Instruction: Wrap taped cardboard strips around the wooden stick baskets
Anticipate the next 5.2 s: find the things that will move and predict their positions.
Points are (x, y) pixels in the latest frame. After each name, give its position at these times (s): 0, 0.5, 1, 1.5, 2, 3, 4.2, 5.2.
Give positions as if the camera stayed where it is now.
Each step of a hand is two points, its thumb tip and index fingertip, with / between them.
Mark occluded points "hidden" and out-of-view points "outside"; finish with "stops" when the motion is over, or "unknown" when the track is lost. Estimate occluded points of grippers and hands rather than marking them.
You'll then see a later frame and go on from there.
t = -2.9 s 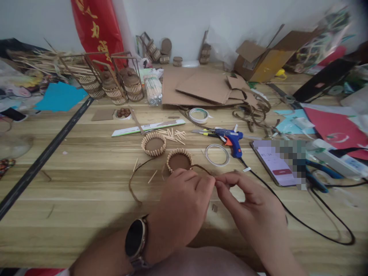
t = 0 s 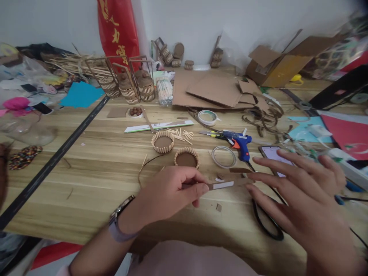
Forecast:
taped brown cardboard strip: (227, 184) (232, 165) (229, 161) (224, 159) (209, 157) (207, 162) (213, 155) (225, 194)
left hand: (207, 187)/(205, 193) (217, 174)/(220, 180) (225, 179)/(223, 184) (217, 173)/(219, 178) (215, 175)/(217, 181) (213, 179)/(214, 186) (212, 181)/(213, 189) (215, 195)/(217, 202)
right hand: (251, 185)/(244, 179) (234, 181)/(231, 176) (225, 170)/(229, 170) (228, 172)/(225, 170) (224, 175)/(221, 177) (224, 179)/(220, 183) (229, 174)/(228, 184) (234, 189)/(223, 183)

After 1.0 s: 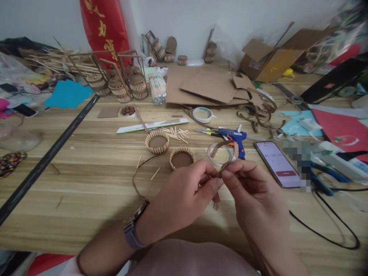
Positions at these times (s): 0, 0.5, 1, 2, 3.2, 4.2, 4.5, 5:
taped brown cardboard strip: (225, 161) (220, 158) (205, 157) (203, 162) (209, 155) (222, 194) (225, 192) (222, 199)
left hand: (221, 180)/(219, 185) (213, 173)/(215, 178) (211, 176)/(213, 181) (209, 180)/(210, 186) (208, 182)/(210, 190) (212, 197)/(214, 203) (198, 194)/(200, 198) (197, 203)/(199, 207)
right hand: (221, 170)/(225, 170) (224, 171)/(221, 170) (220, 176)/(217, 177) (220, 179)/(216, 184) (225, 173)/(225, 183) (230, 188)/(220, 183) (255, 196)/(245, 188) (244, 195)/(241, 198)

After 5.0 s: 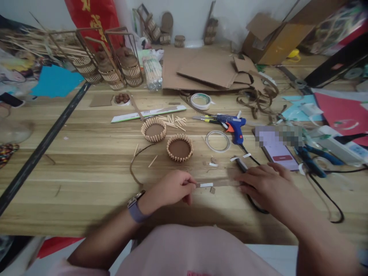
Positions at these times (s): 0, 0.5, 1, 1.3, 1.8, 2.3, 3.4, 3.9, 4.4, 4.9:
taped brown cardboard strip: (219, 183) (195, 183) (190, 187) (192, 191) (200, 186) (219, 148) (206, 157) (193, 135) (185, 139) (190, 153)
left hand: (195, 187)/(196, 192) (187, 184)/(189, 189) (185, 188)/(186, 196) (184, 191)/(185, 199) (195, 187)/(196, 193) (211, 164)/(217, 172) (210, 167)/(210, 177) (187, 148)/(188, 154) (195, 152)/(188, 157) (200, 166)/(200, 173)
right hand: (241, 179)/(237, 183) (200, 179)/(196, 179) (196, 184)/(194, 190) (201, 188)/(196, 193) (209, 178)/(202, 185) (224, 165)/(219, 163) (221, 164)/(215, 168) (271, 147)/(267, 140) (198, 166)/(197, 162) (209, 168)/(208, 176)

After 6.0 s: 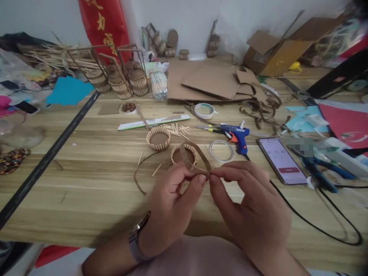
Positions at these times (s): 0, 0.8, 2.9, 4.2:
taped brown cardboard strip: (200, 158) (197, 162) (229, 195) (254, 238)
round wooden stick basket: (183, 156) (183, 156) (183, 156) (198, 203)
left hand: (201, 174)/(207, 180) (203, 175)/(206, 184) (199, 203)/(194, 220) (189, 201)/(185, 200)

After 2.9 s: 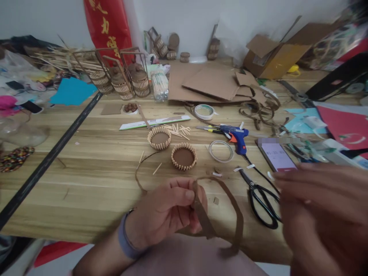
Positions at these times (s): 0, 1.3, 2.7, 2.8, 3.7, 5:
taped brown cardboard strip: (225, 189) (250, 232) (215, 227) (217, 224) (216, 220) (216, 217)
round wooden stick basket: (183, 156) (195, 205) (195, 238) (195, 238) (199, 230) (201, 230)
left hand: (197, 197)/(192, 213) (188, 198)/(185, 197) (215, 215)/(183, 230) (217, 220)/(182, 230) (212, 229)/(195, 236) (209, 237)/(192, 238)

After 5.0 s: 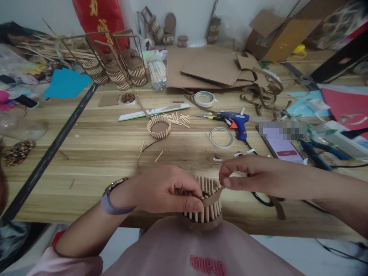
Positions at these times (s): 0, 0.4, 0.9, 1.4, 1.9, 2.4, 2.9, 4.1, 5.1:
taped brown cardboard strip: (217, 195) (221, 190) (222, 197) (222, 199) (221, 196) (222, 191) (217, 191) (228, 183) (210, 200)
round wooden stick basket: (203, 202) (202, 200) (205, 203) (208, 202) (207, 201) (207, 197) (191, 179) (201, 194) (203, 192)
left hand: (211, 210)/(195, 214) (205, 207)/(192, 211) (203, 211)/(193, 215) (210, 207)/(197, 213) (215, 207)/(204, 213) (215, 206)/(204, 210) (198, 188)/(188, 197) (205, 206)/(199, 217) (208, 206)/(208, 209)
right hand: (219, 185)/(226, 191) (219, 167)/(222, 179) (215, 209)/(216, 209) (212, 206)/(220, 209) (211, 205)/(217, 208) (209, 203)/(211, 198) (224, 185)/(227, 194) (219, 182)/(217, 183) (211, 198)/(213, 207)

